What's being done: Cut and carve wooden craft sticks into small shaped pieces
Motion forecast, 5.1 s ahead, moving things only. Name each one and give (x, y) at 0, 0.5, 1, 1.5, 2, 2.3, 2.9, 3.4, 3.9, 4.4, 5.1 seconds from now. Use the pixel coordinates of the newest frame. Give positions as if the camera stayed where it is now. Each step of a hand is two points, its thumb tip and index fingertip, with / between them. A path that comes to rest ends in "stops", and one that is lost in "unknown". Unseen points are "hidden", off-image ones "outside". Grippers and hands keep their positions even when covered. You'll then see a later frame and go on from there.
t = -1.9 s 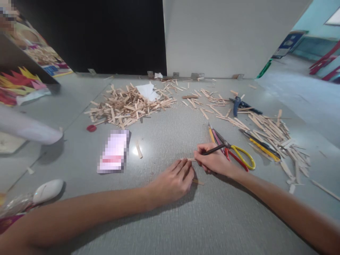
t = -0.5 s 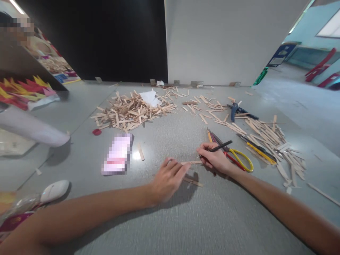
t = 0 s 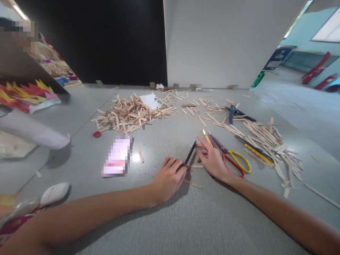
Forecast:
black pen: (190, 153) (176, 143) stops
yellow and black pencil: (208, 140) (209, 139) (199, 156) (207, 136) (203, 143) (203, 143) (208, 138) (205, 141) (212, 142) (211, 150) (208, 160)
wooden craft stick: (195, 166) (193, 165) (196, 168) (193, 164) (193, 163) (193, 163) (190, 161) (190, 162) (190, 164) stops
left hand: (184, 170)/(187, 171) (182, 169)/(188, 165) (186, 175)/(192, 173) (184, 173)/(190, 168) (185, 175)/(190, 171) (185, 174)/(191, 171) (182, 173)/(189, 164) (183, 173)/(190, 165) (183, 173)/(191, 166) (183, 175)/(190, 166) (186, 178)/(193, 168)
right hand: (198, 151)/(193, 139) (213, 146)/(205, 143) (203, 151)/(203, 155) (206, 141)/(205, 147) (204, 146)/(204, 155) (203, 147)/(200, 153) (206, 144)/(200, 140) (207, 146)/(197, 141) (209, 139)/(210, 133) (197, 150)/(202, 160) (190, 158)/(195, 166)

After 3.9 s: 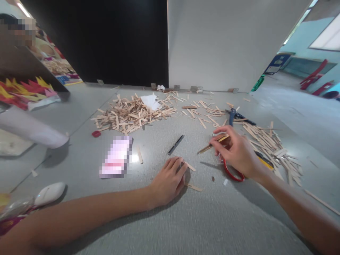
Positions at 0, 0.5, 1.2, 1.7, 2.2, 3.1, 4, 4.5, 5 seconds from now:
yellow and black pencil: (213, 145) (212, 153) (209, 164) (209, 155) (211, 147) (206, 155) (205, 162) (208, 163) (208, 166)
left hand: (182, 176)/(190, 168) (182, 177)/(189, 168) (186, 180)/(193, 170) (185, 179)/(192, 171) (185, 179)/(191, 170) (185, 179)/(192, 170) (187, 180)/(194, 168) stops
right hand: (209, 141)/(211, 136) (197, 152)/(202, 163) (190, 160)/(195, 169) (191, 155)/(194, 160) (208, 141)/(202, 156) (192, 154)/(191, 161) (188, 160)/(188, 167) (187, 158)/(195, 167) (189, 159)/(199, 170)

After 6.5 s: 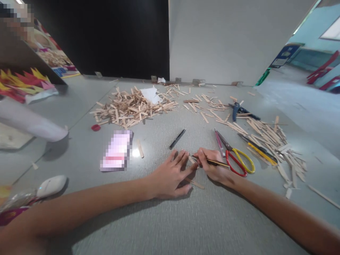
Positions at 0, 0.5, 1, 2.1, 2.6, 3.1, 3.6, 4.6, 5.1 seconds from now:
yellow and black pencil: (211, 161) (211, 161) (219, 158) (211, 161) (211, 161) (210, 160) (211, 161) (211, 163) (213, 168)
left hand: (192, 189)/(198, 164) (190, 182)/(194, 171) (192, 199)/(196, 176) (191, 189)/(199, 163) (191, 189)/(199, 163) (191, 188)/(198, 163) (193, 190)/(201, 168) (192, 188)/(200, 166) (191, 185)/(200, 164)
right hand: (197, 150)/(200, 164) (196, 149)/(200, 162) (206, 144)/(201, 155) (195, 150)/(200, 162) (194, 150)/(201, 162) (193, 150)/(201, 162) (195, 151)/(203, 163) (194, 152)/(203, 165) (195, 155)/(203, 167)

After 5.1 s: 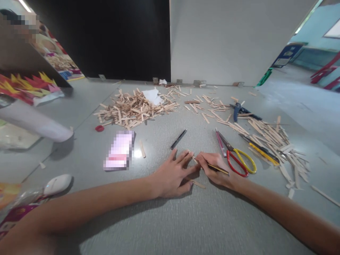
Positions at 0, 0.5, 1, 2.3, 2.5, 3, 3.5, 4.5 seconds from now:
yellow and black pencil: (214, 167) (215, 169) (218, 160) (214, 162) stops
right hand: (196, 155)/(204, 167) (196, 156)/(204, 168) (203, 148)/(203, 163) (196, 151)/(203, 164) stops

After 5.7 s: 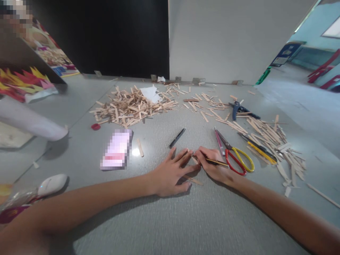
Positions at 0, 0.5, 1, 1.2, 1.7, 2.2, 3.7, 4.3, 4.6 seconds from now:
yellow and black pencil: (212, 161) (213, 161) (212, 161) (213, 162) (214, 164) (215, 164) (213, 164) (213, 165) (214, 169)
left hand: (189, 185)/(200, 167) (189, 186)/(200, 166) (195, 193)/(202, 167) (195, 193)/(203, 167) (193, 190)/(202, 167) (192, 192)/(201, 167) (195, 196)/(202, 166) (197, 196)/(203, 169) (198, 193)/(200, 170)
right hand: (195, 150)/(201, 162) (195, 149)/(202, 162) (195, 149)/(203, 163) (196, 150)/(203, 163) (196, 152)/(205, 165) (199, 152)/(202, 166) (197, 154)/(201, 166) (197, 154)/(203, 166) (196, 157)/(203, 168)

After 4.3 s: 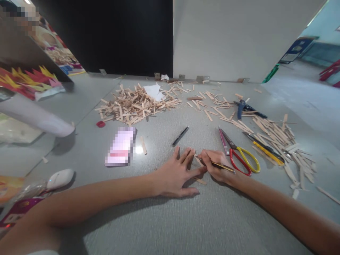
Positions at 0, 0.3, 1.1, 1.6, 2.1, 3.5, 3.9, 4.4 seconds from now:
yellow and black pencil: (217, 164) (218, 168) (219, 171) (219, 167) (224, 161) (217, 165) (218, 168) (219, 169)
left hand: (200, 195)/(206, 168) (201, 192)/(204, 169) (200, 185)/(203, 168) (197, 185)/(206, 168) (196, 185)/(205, 169) (199, 187)/(205, 167) (197, 182)/(203, 166) (196, 182)/(203, 166)
right hand: (201, 153)/(206, 165) (200, 155)/(206, 167) (200, 156)/(206, 170) (202, 154)/(206, 168) (208, 147)/(203, 161) (201, 154)/(205, 167) stops

